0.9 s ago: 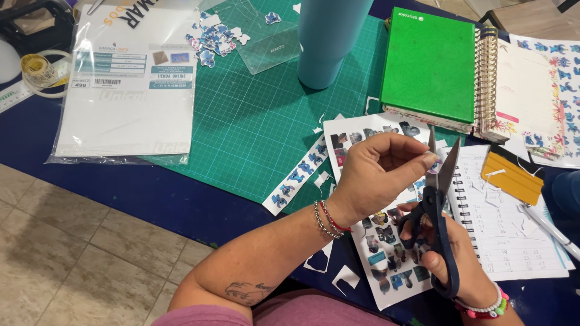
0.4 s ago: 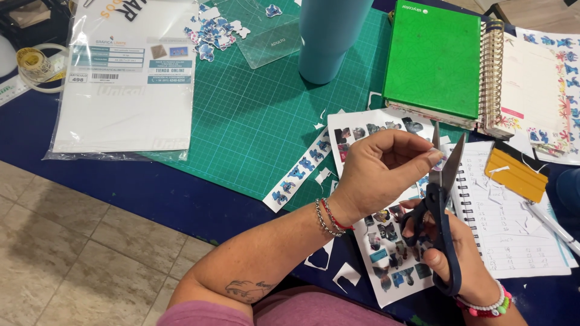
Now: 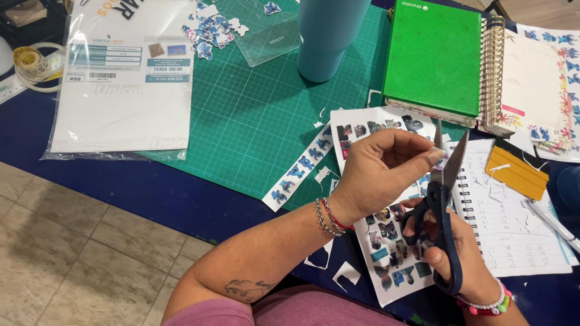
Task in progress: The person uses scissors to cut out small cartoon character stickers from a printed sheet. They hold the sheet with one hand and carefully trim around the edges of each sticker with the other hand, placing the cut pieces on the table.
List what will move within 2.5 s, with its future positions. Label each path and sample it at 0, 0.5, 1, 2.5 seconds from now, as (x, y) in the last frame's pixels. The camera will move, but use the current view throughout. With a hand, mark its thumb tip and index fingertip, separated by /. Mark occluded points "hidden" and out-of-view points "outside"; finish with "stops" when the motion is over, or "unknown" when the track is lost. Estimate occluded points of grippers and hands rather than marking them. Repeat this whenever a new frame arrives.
left hand: (437, 159)/(429, 149) (433, 157)/(438, 144) (434, 157)/(444, 141) (440, 165)/(445, 155)
right hand: (429, 251)/(409, 210) (434, 248)/(412, 209) (431, 252)/(418, 228) (441, 250)/(416, 208)

